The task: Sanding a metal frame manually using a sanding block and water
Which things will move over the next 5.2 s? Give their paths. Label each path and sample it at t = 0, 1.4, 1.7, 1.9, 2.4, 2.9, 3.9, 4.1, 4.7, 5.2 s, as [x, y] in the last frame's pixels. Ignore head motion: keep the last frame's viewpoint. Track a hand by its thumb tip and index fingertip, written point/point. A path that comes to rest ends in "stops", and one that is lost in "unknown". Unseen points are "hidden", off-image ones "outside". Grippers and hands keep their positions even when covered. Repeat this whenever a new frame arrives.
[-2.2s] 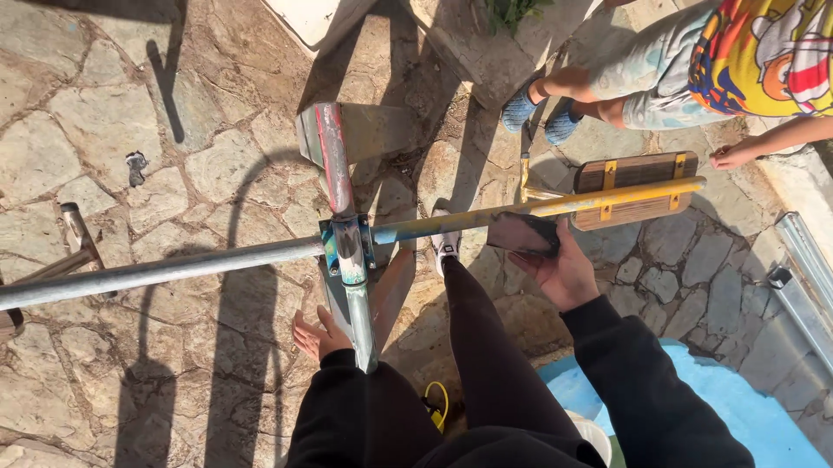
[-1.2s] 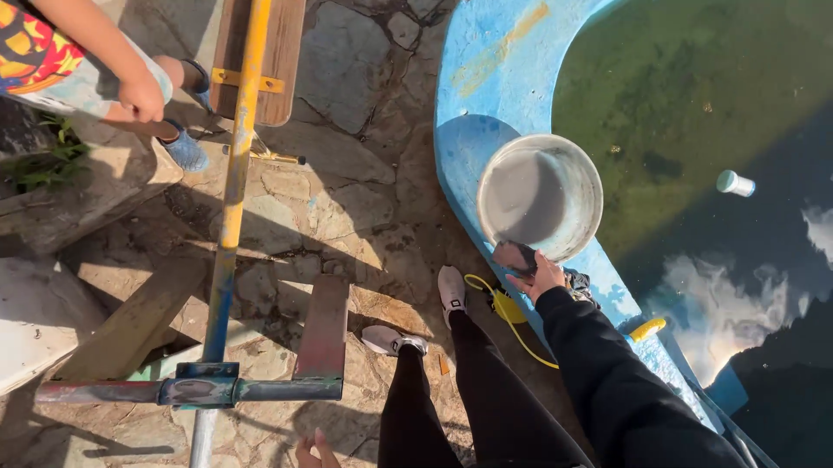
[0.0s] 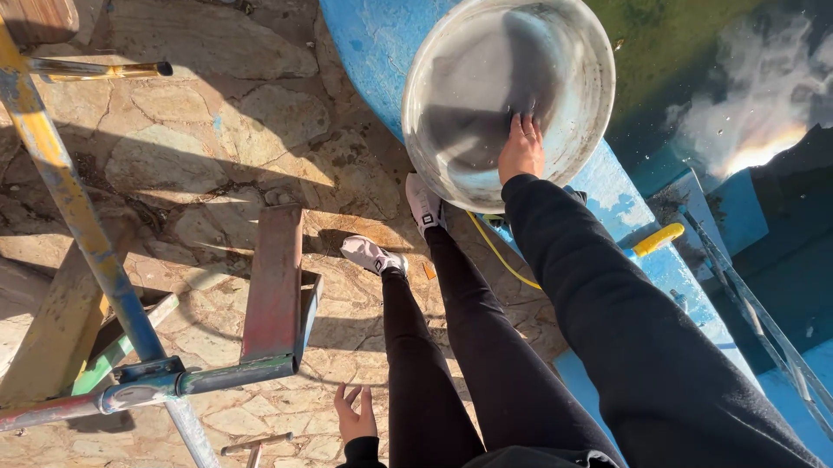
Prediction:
black sandpaper sheet: hidden [466, 145] [457, 142] [485, 131] [551, 81] [477, 155] [521, 133] [449, 150] [167, 373] outside
left hand: [365, 387]/[341, 383] [375, 375]/[353, 367] [373, 374]/[352, 366] [375, 371]/[354, 365] [376, 386]/[356, 380] [376, 387]/[356, 379] [376, 396]/[361, 392] [374, 399]/[358, 396] [351, 452]/[346, 447] [340, 460]/[341, 456]
right hand: [515, 135]/[517, 114] [467, 173]/[466, 146] [471, 153]/[472, 135] [507, 151]/[506, 128] [553, 123]/[545, 90] [480, 161]/[477, 143] [540, 149]/[534, 128] [481, 168]/[474, 139] [195, 382]/[174, 368] outside

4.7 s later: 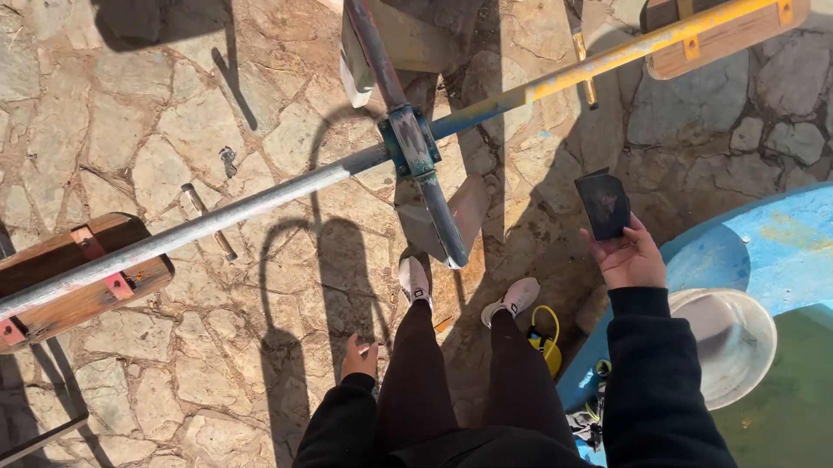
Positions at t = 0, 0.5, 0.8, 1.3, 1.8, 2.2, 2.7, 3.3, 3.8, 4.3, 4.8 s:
black sandpaper sheet: [603, 204] [476, 90] [470, 38] [401, 91] [397, 76] [400, 82] [395, 76] [399, 75] [394, 55] [378, 23] [377, 24]
left hand: [377, 343]/[354, 334] [354, 336]/[333, 332] [341, 293]/[321, 288] [286, 173]/[281, 169] [270, 156]/[271, 153] [276, 163]/[277, 160] [285, 165]/[287, 163] [287, 175]/[290, 174] [279, 169]/[282, 167] [275, 178]/[278, 176] [275, 178]/[280, 176]
right hand: [623, 232]/[629, 215] [499, 103]/[501, 94] [483, 38]/[486, 26] [393, 85]/[407, 86] [385, 74]/[398, 79] [385, 83]/[400, 86] [382, 68]/[397, 79] [386, 69]/[401, 78] [378, 55]/[397, 57] [368, 19]/[384, 27] [349, 38]/[368, 20]

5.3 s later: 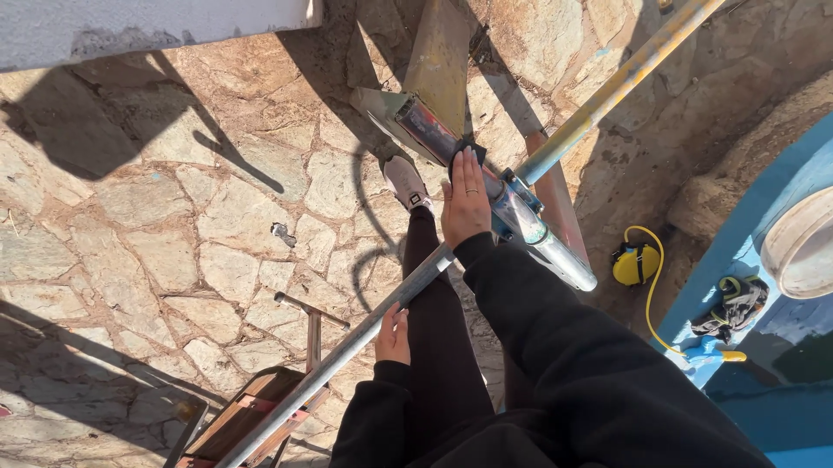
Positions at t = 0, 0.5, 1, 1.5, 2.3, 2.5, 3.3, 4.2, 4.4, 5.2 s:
black sandpaper sheet: [467, 153] [473, 157] [463, 138] [435, 105] [462, 132] [422, 112] [459, 144] [483, 159] stops
left hand: [401, 315]/[396, 302] [402, 314]/[397, 301] [405, 312]/[400, 298] [405, 310]/[401, 299] [403, 310]/[398, 297] [408, 312]/[403, 298] [408, 310]/[405, 298] [419, 311]/[416, 301] [420, 311]/[418, 301] [425, 313]/[426, 304]
right hand: [443, 182]/[456, 154] [463, 170]/[474, 148] [451, 147]/[463, 133] [424, 118]/[433, 105] [450, 140]/[463, 125] [398, 142]/[410, 112] [447, 156]/[456, 140] [472, 160]/[475, 151] [466, 176]/[470, 156] [466, 174]/[474, 161]

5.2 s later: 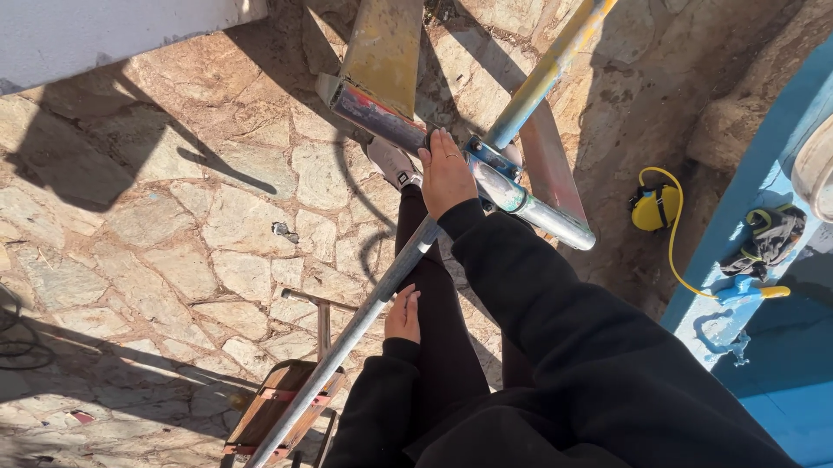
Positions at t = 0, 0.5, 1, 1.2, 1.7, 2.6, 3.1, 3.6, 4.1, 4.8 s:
black sandpaper sheet: [437, 135] [426, 129] [413, 123] [417, 118] [397, 112] [371, 140] [360, 134] [346, 109] [323, 87] [410, 156]
left hand: [411, 295]/[414, 284] [406, 293]/[408, 283] [411, 293]/[414, 282] [409, 294]/[411, 283] [401, 297]/[406, 285] [396, 302]/[399, 290] [409, 299]/[412, 286] [422, 300]/[425, 286] [431, 296]/[433, 282] [437, 299]/[437, 287]
right hand: [421, 148]/[433, 132] [426, 128]/[435, 124] [399, 143]/[410, 122] [401, 129]/[413, 112] [385, 151]/[392, 120] [395, 160]/[367, 145] [379, 158]/[354, 140] [376, 138]/[345, 123] [351, 137]/[321, 107] [425, 194]/[403, 171]

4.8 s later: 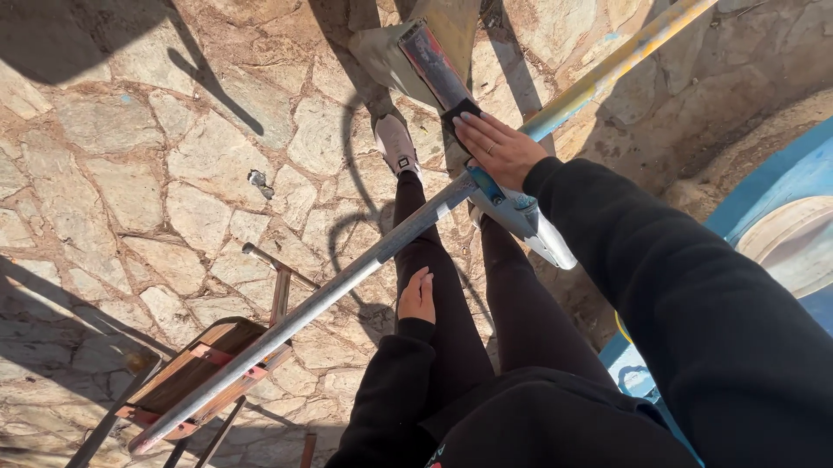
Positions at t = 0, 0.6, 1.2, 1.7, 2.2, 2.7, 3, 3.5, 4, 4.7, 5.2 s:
black sandpaper sheet: [462, 118] [478, 107] [420, 30] [440, 60] [444, 115] [450, 94] [445, 94] [465, 136] [464, 130] [416, 36] [442, 62]
left hand: [427, 278]/[427, 267] [422, 273]/[418, 261] [408, 265]/[405, 255] [403, 268]/[402, 257] [393, 268]/[393, 257] [383, 272]/[384, 261] [385, 277]/[387, 266] [393, 277]/[396, 264] [410, 274]/[411, 263] [421, 269]/[421, 259] [422, 268]/[421, 259]
right hand: [463, 161]/[452, 130] [466, 119]/[480, 96] [404, 43]/[422, 26] [417, 90]/[434, 58] [422, 150]/[432, 116] [436, 139]/[433, 106] [443, 138]/[432, 109] [466, 169]/[455, 142] [460, 164]/[452, 136] [410, 86]/[409, 44] [429, 100]/[437, 61]

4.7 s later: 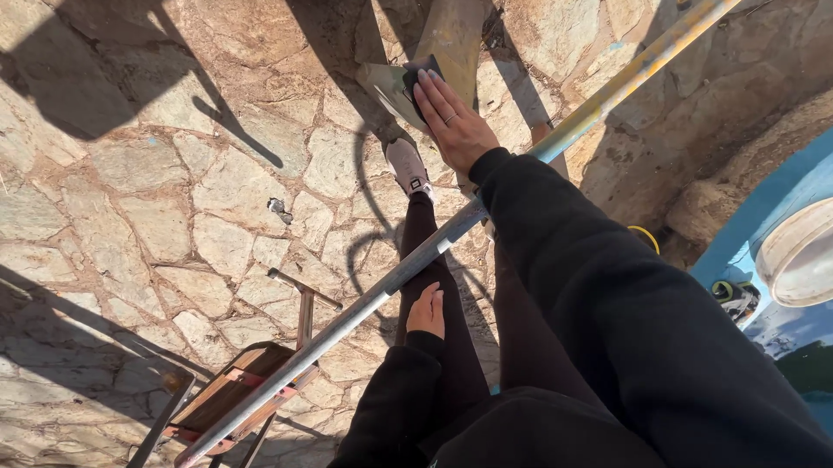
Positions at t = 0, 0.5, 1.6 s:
black sandpaper sheet: [422, 78] [448, 100] [473, 125]
right hand: [418, 124]/[415, 87] [437, 136]/[443, 100] [469, 122]/[471, 120]

